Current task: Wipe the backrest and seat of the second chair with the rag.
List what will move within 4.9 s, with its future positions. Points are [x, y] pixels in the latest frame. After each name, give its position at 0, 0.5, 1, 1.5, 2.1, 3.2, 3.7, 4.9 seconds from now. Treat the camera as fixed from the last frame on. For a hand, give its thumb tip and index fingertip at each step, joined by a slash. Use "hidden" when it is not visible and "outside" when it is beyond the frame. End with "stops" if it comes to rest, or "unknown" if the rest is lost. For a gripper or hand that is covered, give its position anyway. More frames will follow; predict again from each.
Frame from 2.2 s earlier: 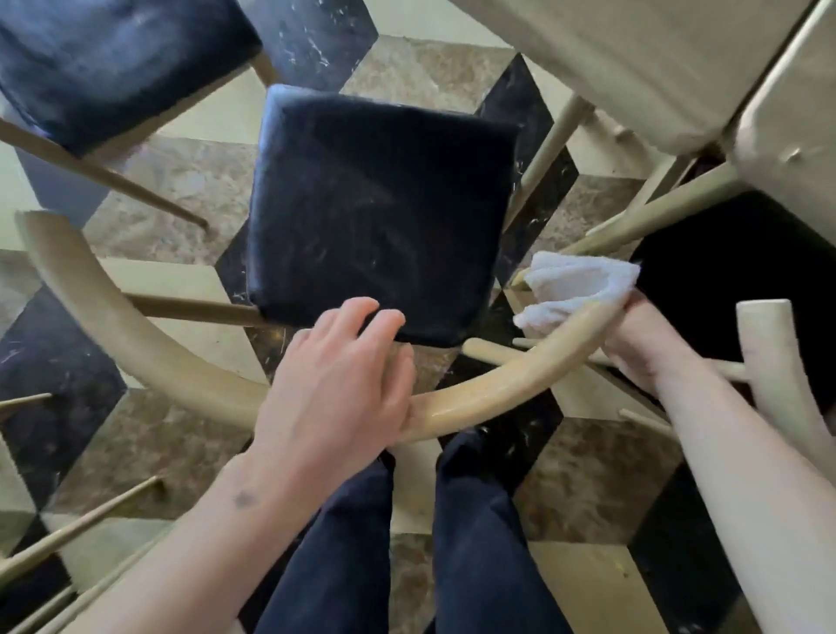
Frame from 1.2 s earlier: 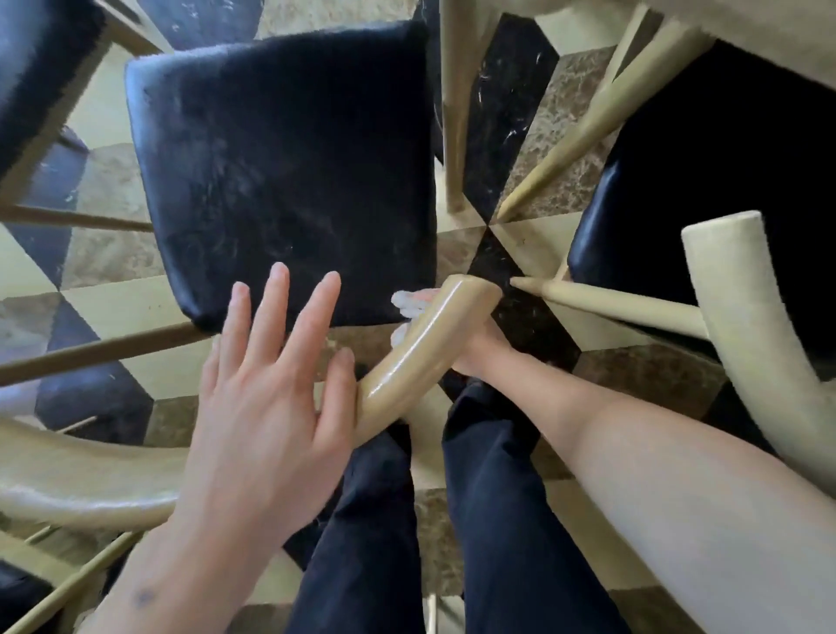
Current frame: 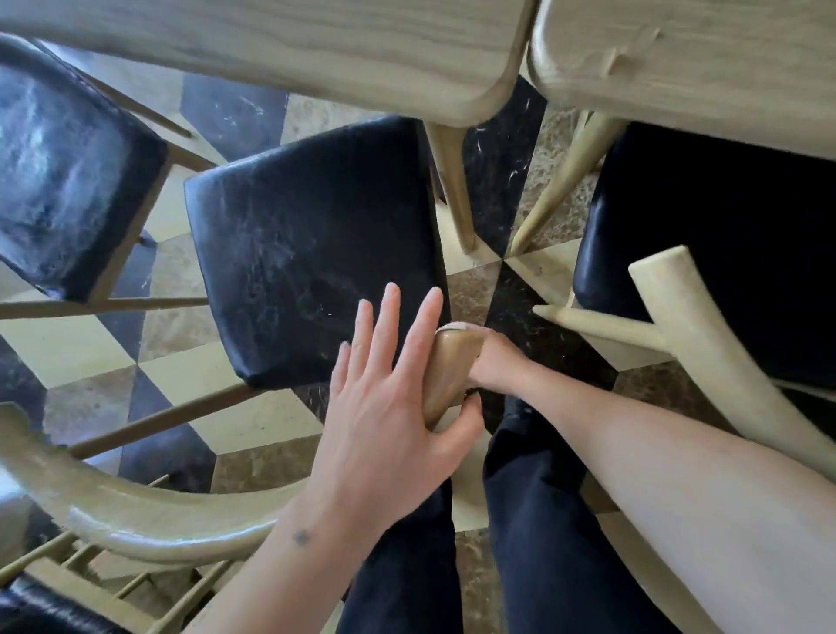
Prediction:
pale grey rag: hidden [350, 218] [171, 172] [197, 210] [367, 148] [224, 280] [291, 358] [378, 364]
left hand: [475, 398]/[435, 284] [192, 316]/[216, 266] [191, 300]/[199, 279] [240, 315]/[239, 259] [252, 325]/[251, 263] [171, 236]/[188, 187] [230, 264]/[224, 211] [282, 300]/[252, 260]
right hand: [448, 372]/[431, 342] [338, 198]/[343, 197] [204, 206]/[165, 151] [210, 229]/[179, 201] [387, 184]/[377, 124] [229, 307]/[211, 269] [303, 357]/[294, 364] [396, 380]/[369, 383]

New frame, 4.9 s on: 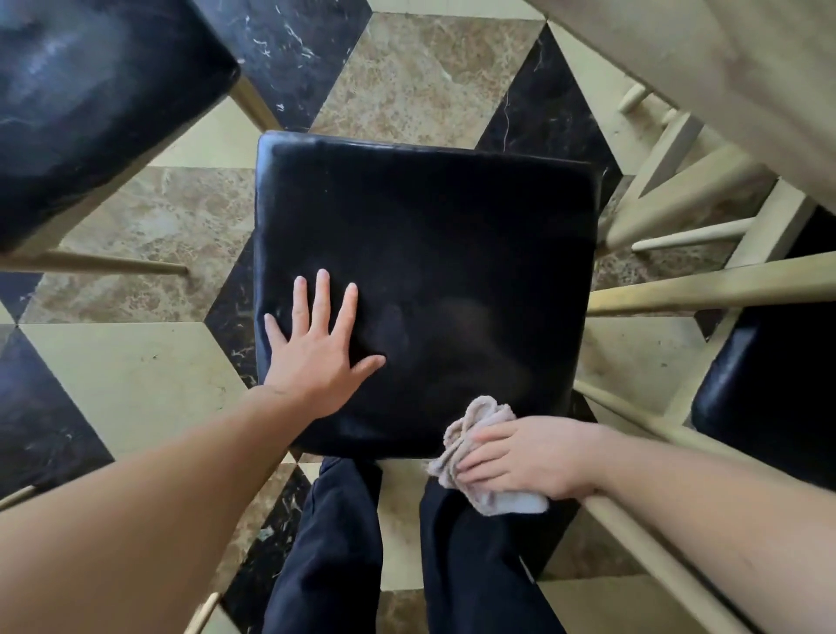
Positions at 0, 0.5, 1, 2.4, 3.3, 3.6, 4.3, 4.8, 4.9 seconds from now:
pale grey rag: [481, 455] [565, 273] [571, 411] [505, 145] [410, 309] [399, 313] [394, 287] hidden hidden
left hand: [383, 351]/[346, 282] [386, 374]/[347, 283] [390, 373]/[347, 285] [328, 364]/[336, 252] [382, 365]/[402, 255] [362, 312]/[375, 283] unknown
right hand: [509, 484]/[466, 477] [613, 317]/[571, 256] [582, 416]/[560, 410] [499, 189]/[508, 128] [406, 341]/[387, 286] [381, 332]/[363, 281] unknown

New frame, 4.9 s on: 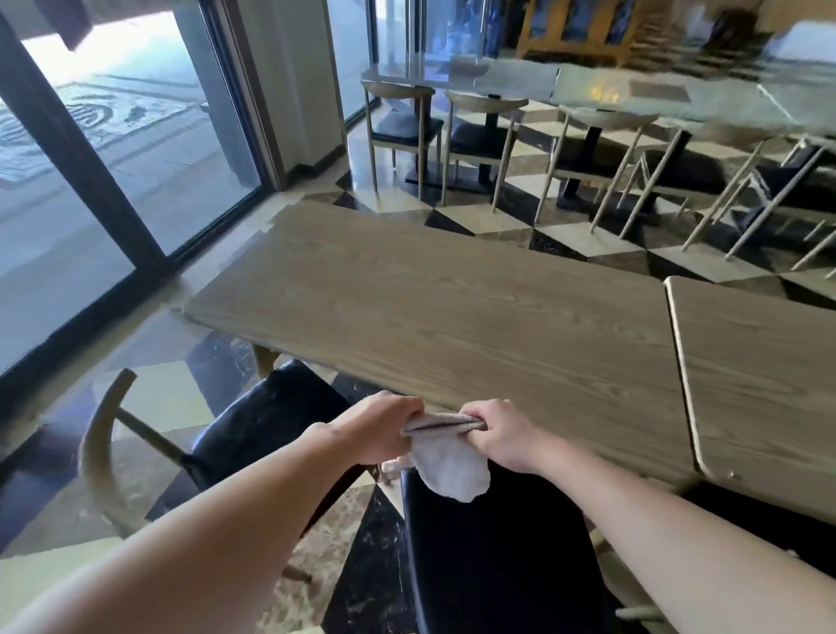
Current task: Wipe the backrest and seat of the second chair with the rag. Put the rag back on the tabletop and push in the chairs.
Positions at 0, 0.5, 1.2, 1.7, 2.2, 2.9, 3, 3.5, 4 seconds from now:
pale grey rag: [445, 455] [393, 446] [443, 362] [434, 376] [424, 359] stops
wooden chair with black seat: [268, 429] [268, 429] [268, 429] [268, 429] [268, 429] [268, 429] [251, 445] [268, 447] [276, 447]
left hand: [404, 432]/[412, 425] [340, 401]/[339, 401] [392, 347]/[412, 339] [390, 385]/[410, 360] [304, 331]/[319, 285] [106, 480]/[134, 438] [82, 480]/[106, 451] [94, 423]/[92, 412] [132, 405]/[129, 375]
right hand: [471, 433]/[465, 442] [406, 421]/[402, 432] [456, 369]/[439, 344] [422, 389]/[430, 360] [374, 364]/[406, 347] [161, 502]/[198, 515] [148, 531]/[173, 544] [178, 519]/[195, 545] [203, 512]/[222, 550]

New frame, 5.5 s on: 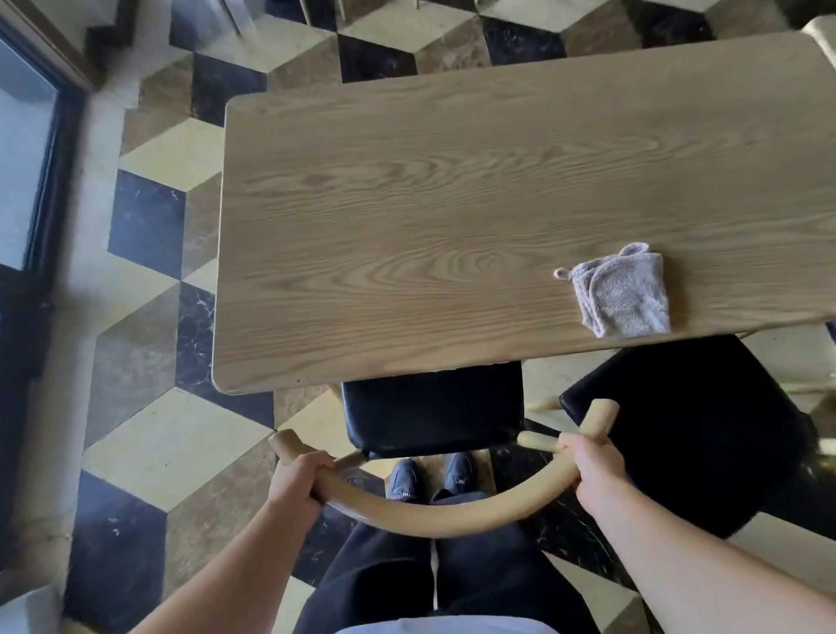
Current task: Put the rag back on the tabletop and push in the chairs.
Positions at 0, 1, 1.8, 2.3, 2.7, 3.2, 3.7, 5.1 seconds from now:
wooden chair with black seat: [692, 425] [692, 425] [692, 425] [692, 425] [728, 436] [725, 427] [758, 425] [761, 376]
wooden chair with black seat: [434, 405] [434, 394] [464, 395] stops
left hand: [331, 464]/[315, 458] [372, 466]/[357, 473] outside outside outside outside/[813, 597] outside/[816, 587] [701, 438]/[664, 433]
right hand: [555, 442]/[569, 433] [580, 448]/[578, 439] outside outside outside outside outside outside

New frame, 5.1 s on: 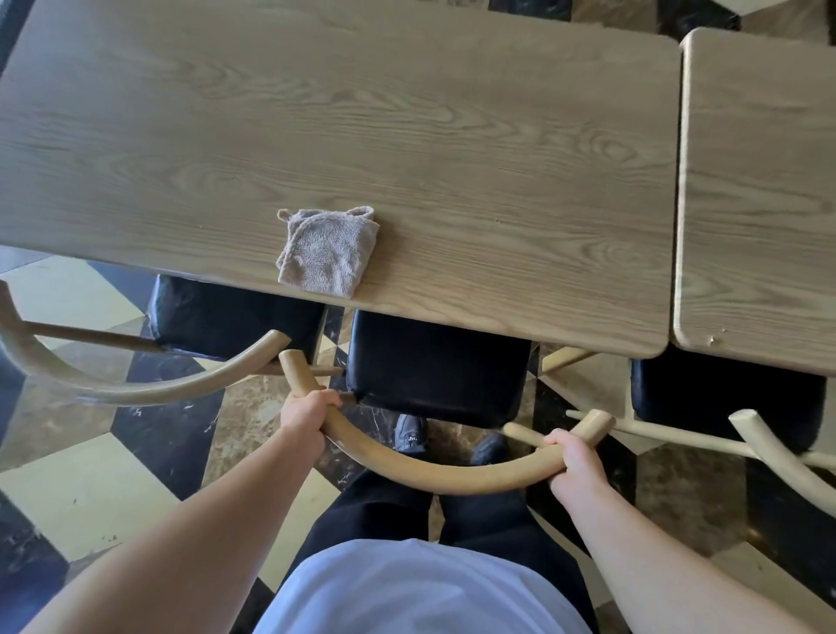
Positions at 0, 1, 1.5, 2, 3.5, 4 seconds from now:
wooden chair with black seat: [439, 369] [434, 363] [410, 358] stops
left hand: [341, 401]/[327, 390] [339, 396]/[326, 387] [310, 347]/[261, 357] [314, 257]/[283, 263] [306, 273]/[308, 259] [253, 275]/[260, 268]
right hand: [541, 435]/[559, 438] [538, 436]/[552, 440] [565, 411]/[606, 413] [384, 285]/[408, 272] [347, 285]/[358, 263] [328, 284]/[343, 270]

